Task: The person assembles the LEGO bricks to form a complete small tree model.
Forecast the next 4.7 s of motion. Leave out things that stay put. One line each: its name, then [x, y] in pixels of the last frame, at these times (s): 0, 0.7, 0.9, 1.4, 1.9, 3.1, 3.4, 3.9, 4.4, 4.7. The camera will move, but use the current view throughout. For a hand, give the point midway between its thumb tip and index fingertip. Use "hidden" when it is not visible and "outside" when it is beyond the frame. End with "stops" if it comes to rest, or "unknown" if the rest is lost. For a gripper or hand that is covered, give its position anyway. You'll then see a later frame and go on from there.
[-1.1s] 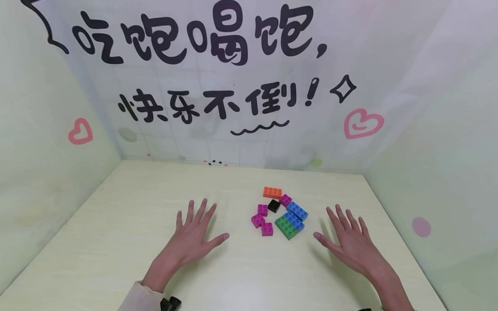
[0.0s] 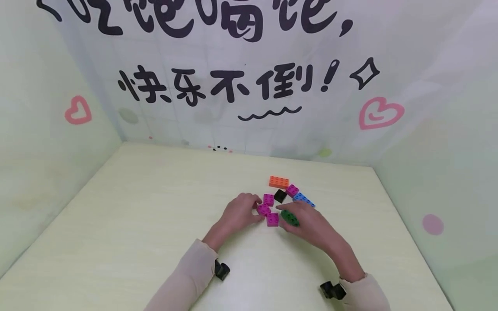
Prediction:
small magenta brick: [272, 220] [271, 226] [269, 232] stops
small magenta brick: [264, 210] [268, 214] [269, 222] [269, 223] stops
left hand: [263, 212] [267, 217] [269, 225] [270, 228] [271, 229] [272, 230] [271, 230] stops
right hand: [280, 219] [274, 225] [273, 227] [274, 230] [273, 230] [275, 227] [273, 227] [273, 208] [267, 201] [275, 205]

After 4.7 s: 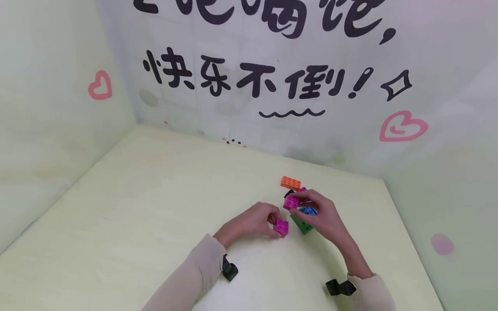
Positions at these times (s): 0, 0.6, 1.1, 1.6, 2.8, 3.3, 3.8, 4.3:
small magenta brick: [291, 202] [286, 221] [286, 220] [287, 220] [287, 224] [288, 225] [289, 224] [292, 224]
long green brick: [301, 224] [301, 224] [301, 224] [301, 224] [303, 221] [301, 227] [296, 208] [281, 217]
right hand: [293, 206] [290, 224] [289, 224] [290, 222] [310, 226] [305, 234] [306, 214] [295, 220]

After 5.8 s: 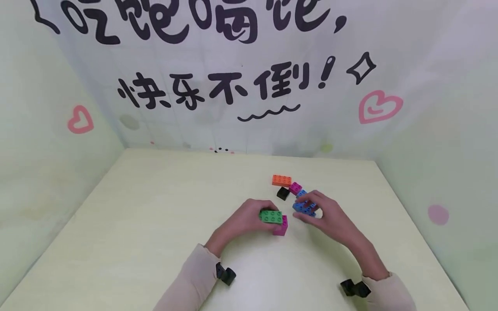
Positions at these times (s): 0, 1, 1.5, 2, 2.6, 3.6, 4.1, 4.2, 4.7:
long blue brick: [304, 208] [305, 213] [299, 208] [295, 216] [296, 216] [296, 216] [293, 217] stops
right hand: [296, 214] [308, 217] [303, 212] [299, 219] [299, 222] [298, 221] [297, 221] [299, 219] [314, 206]

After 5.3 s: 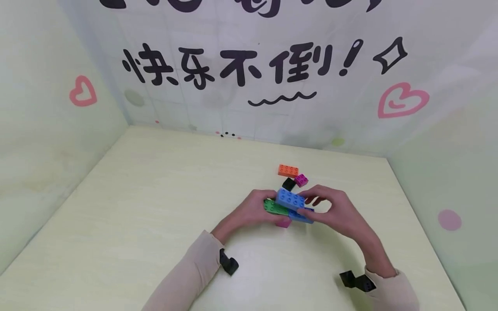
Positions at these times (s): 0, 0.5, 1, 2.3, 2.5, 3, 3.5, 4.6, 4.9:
small magenta brick: [301, 180] [301, 180] [301, 180] [301, 180] [301, 180] [301, 180] [301, 180] [307, 182] [306, 207]
right hand: [302, 205] [295, 212] [296, 211] [298, 210] [298, 211] [299, 210] [298, 209] [312, 187] [312, 210]

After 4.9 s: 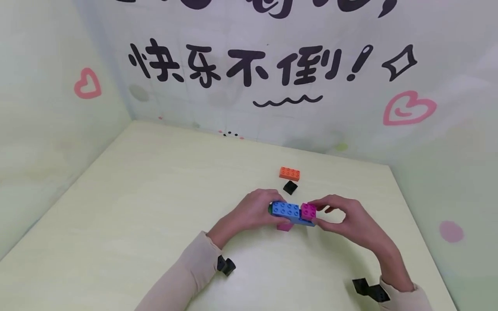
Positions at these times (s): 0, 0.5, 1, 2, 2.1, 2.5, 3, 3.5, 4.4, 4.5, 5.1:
long orange brick: [289, 174] [289, 174] [289, 174] [289, 174] [289, 174] [289, 174] [289, 174] [289, 175] [297, 207] stops
right hand: [314, 215] [311, 217] [309, 215] [310, 216] [309, 217] [308, 219] [304, 182] [298, 178] [309, 212] stops

